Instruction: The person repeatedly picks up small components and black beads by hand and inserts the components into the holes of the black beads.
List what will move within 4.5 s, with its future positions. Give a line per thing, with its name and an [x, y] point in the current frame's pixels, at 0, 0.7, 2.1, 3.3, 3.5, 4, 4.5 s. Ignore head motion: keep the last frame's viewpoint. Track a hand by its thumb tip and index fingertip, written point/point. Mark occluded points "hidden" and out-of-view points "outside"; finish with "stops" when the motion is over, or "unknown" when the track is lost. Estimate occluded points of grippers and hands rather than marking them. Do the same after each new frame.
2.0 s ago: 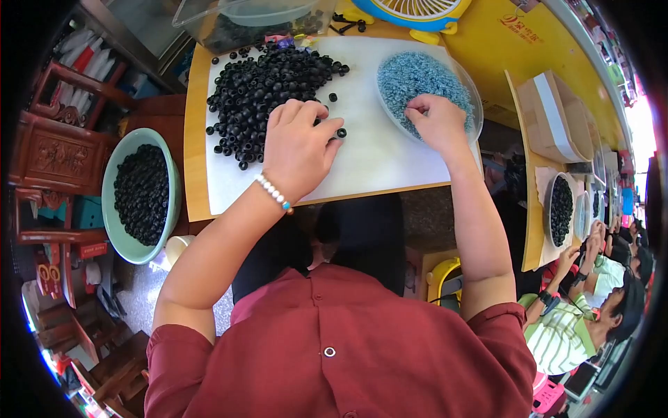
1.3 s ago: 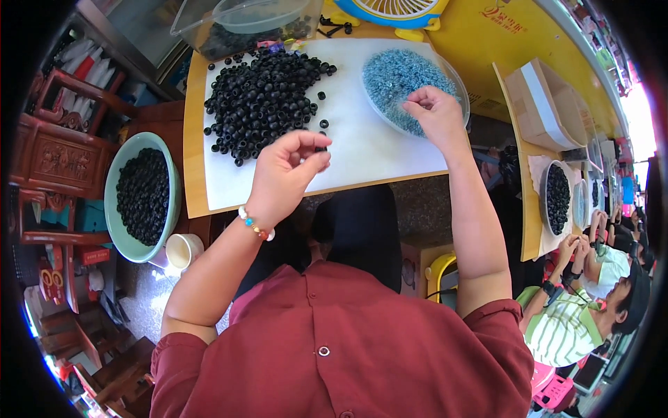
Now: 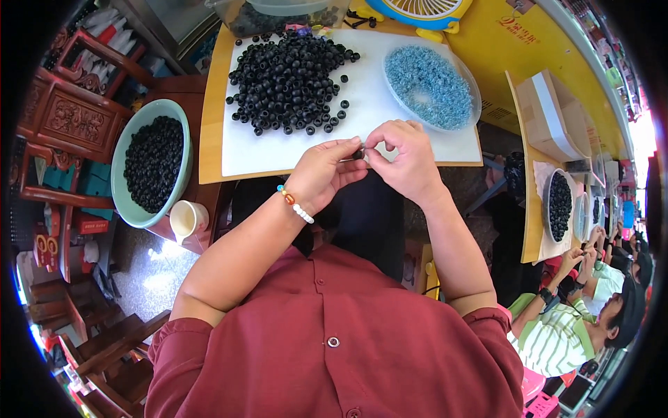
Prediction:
small translucent blue component: [364, 147] [359, 146] [356, 134] hidden hidden hidden hidden
left hand: [357, 136]/[362, 143] [357, 134]/[358, 140] [354, 126]/[360, 135] [368, 150]/[370, 164] [363, 151]/[368, 163] stops
right hand: [376, 146]/[377, 141] [373, 144]/[377, 142] [380, 127]/[378, 123] [379, 158]/[376, 153] [376, 157]/[373, 152] [379, 155]/[375, 151] [378, 159]/[378, 158]

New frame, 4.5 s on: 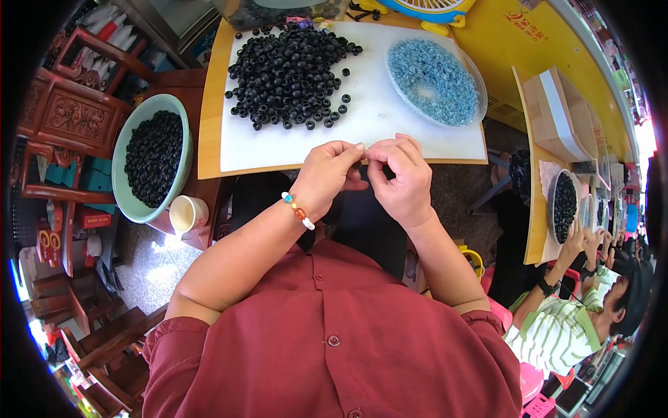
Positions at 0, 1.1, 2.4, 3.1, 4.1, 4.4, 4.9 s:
black bead: [363, 160] [344, 174] [327, 218] [322, 203] [307, 165] [308, 166] [315, 178]
small black insert: hidden hidden hidden hidden hidden [347, 83] [322, 168]
small translucent blue component: hidden [347, 161] [337, 219] [329, 204] hidden hidden hidden
left hand: [363, 143]/[366, 156] [347, 153]/[352, 169] [314, 219]/[325, 197] [313, 203]/[324, 188] [296, 163]/[308, 152] [297, 165]/[310, 153] [302, 182]/[315, 161]
right hand: [380, 154]/[380, 153] [386, 151]/[387, 142] [345, 224]/[346, 213] [339, 200]/[343, 191] [349, 83]/[350, 81] [354, 83]/[352, 77] [332, 172]/[335, 161]

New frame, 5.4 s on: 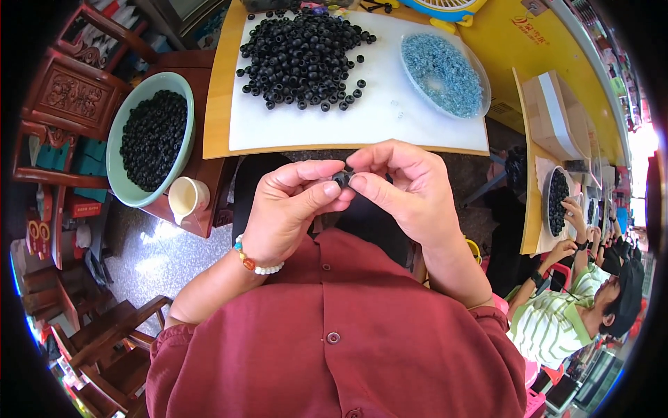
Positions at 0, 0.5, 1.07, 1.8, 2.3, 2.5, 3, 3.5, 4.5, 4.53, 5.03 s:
black bead: [340, 180] [342, 185] [342, 195] [334, 211] hidden hidden hidden hidden hidden hidden hidden
small black insert: [349, 170] [356, 184] [353, 193] [343, 210] hidden hidden hidden hidden hidden hidden hidden
left hand: [330, 183]/[340, 160] [333, 190]/[342, 168] [336, 199]/[343, 180] [334, 217]/[341, 195] [221, 140]/[222, 124] [154, 141]/[147, 131] [304, 123]/[305, 109] [336, 112]/[331, 105] [337, 172]/[348, 158] stops
right hand: [364, 178]/[362, 163] [367, 184]/[358, 174] [366, 185]/[356, 176] [353, 205]/[341, 202] [357, 153]/[356, 143] [410, 118]/[412, 112] [414, 116]/[413, 112] [416, 115]/[416, 113] [375, 174]/[372, 170] stops

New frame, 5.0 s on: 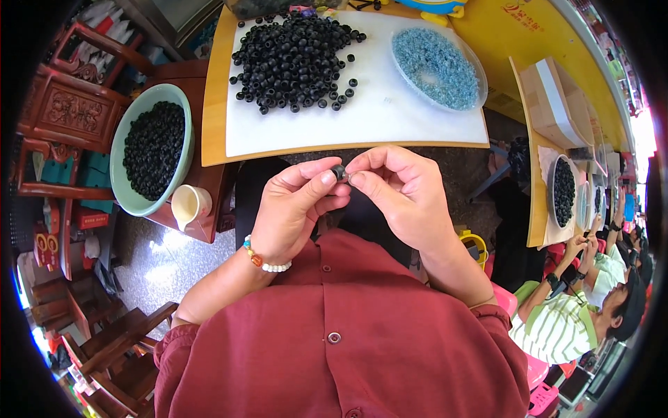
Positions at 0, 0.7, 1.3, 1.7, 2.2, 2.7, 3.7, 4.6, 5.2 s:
black bead: [338, 172] [328, 162] [311, 143] [311, 143] [310, 143] [328, 160] [328, 185] [324, 185] [328, 199]
small black insert: hidden hidden hidden hidden [349, 80] [341, 158] [337, 187] [335, 186] hidden
left hand: [327, 173]/[336, 158] [320, 161]/[333, 151] [300, 141]/[312, 133] unknown
right hand: [362, 172]/[358, 167] [343, 149]/[343, 143] [369, 42]/[373, 42] [368, 39]/[371, 40] [358, 80]/[357, 77] [353, 162]/[349, 146] [347, 187]/[338, 182] [346, 187]/[343, 182] [343, 198]/[335, 195]

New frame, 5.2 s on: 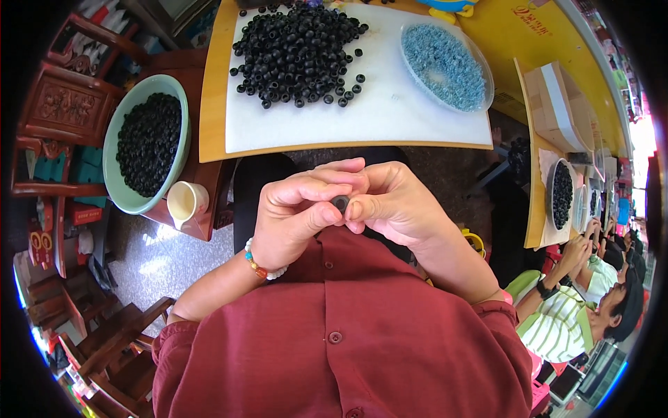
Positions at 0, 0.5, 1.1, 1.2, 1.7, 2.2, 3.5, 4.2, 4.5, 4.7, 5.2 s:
black bead: [339, 205] [315, 177] hidden hidden hidden hidden hidden hidden hidden hidden hidden
black bead: hidden hidden hidden hidden hidden hidden [335, 184] [315, 144] [310, 141] [306, 141] [323, 149]
left hand: [337, 212]/[347, 192] [315, 182]/[324, 168] [162, 136]/[156, 125] [186, 124]/[181, 110] [350, 106]/[348, 99] [339, 117]/[347, 111] [329, 186]/[333, 168] [306, 142]/[316, 137] [300, 137]/[311, 133] [296, 137]/[307, 130] [312, 148]/[324, 134]
right hand: [355, 204]/[346, 200] [334, 184]/[322, 180] [400, 100]/[402, 95] [401, 100]/[403, 97] [400, 102]/[401, 100] [398, 101]/[399, 99] [360, 189]/[361, 178] [378, 63]/[374, 56] [364, 34]/[364, 28] [365, 37]/[365, 31] [385, 103]/[383, 97]

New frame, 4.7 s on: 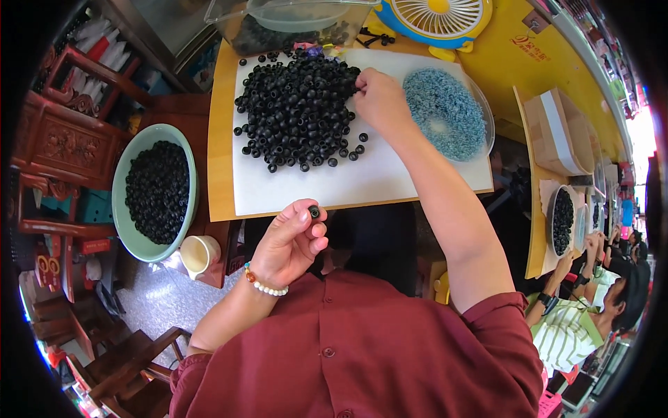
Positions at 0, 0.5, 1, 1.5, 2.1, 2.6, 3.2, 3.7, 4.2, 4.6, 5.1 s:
black bead: [313, 212] [329, 219] [334, 232] [339, 250] [341, 261] [348, 281] [244, 212] hidden hidden hidden hidden
black bead: hidden [393, 98] [393, 98] [393, 98] [393, 98] [393, 98] [393, 98] [363, 147] [330, 202] [325, 216] [330, 217]
small black insert: hidden hidden hidden [360, 247] [352, 269] hidden hidden hidden hidden hidden hidden
left hand: [303, 208]/[314, 200] [319, 219]/[330, 204] [324, 234]/[335, 216] [327, 252]/[338, 234] [332, 264]/[343, 244] [349, 288]/[353, 273] [244, 216]/[244, 201] [159, 194]/[154, 185] [327, 199]/[339, 189] [324, 216]/[333, 206] [324, 221]/[337, 205]
right hand: [366, 88]/[366, 81] [388, 160]/[386, 153] [390, 161]/[389, 157] [376, 244]/[367, 233] [365, 272]/[359, 259] [367, 278]/[358, 274] [354, 222]/[347, 210] [395, 95]/[392, 91] [352, 209]/[358, 205] [447, 126]/[444, 126] [448, 120]/[449, 120]

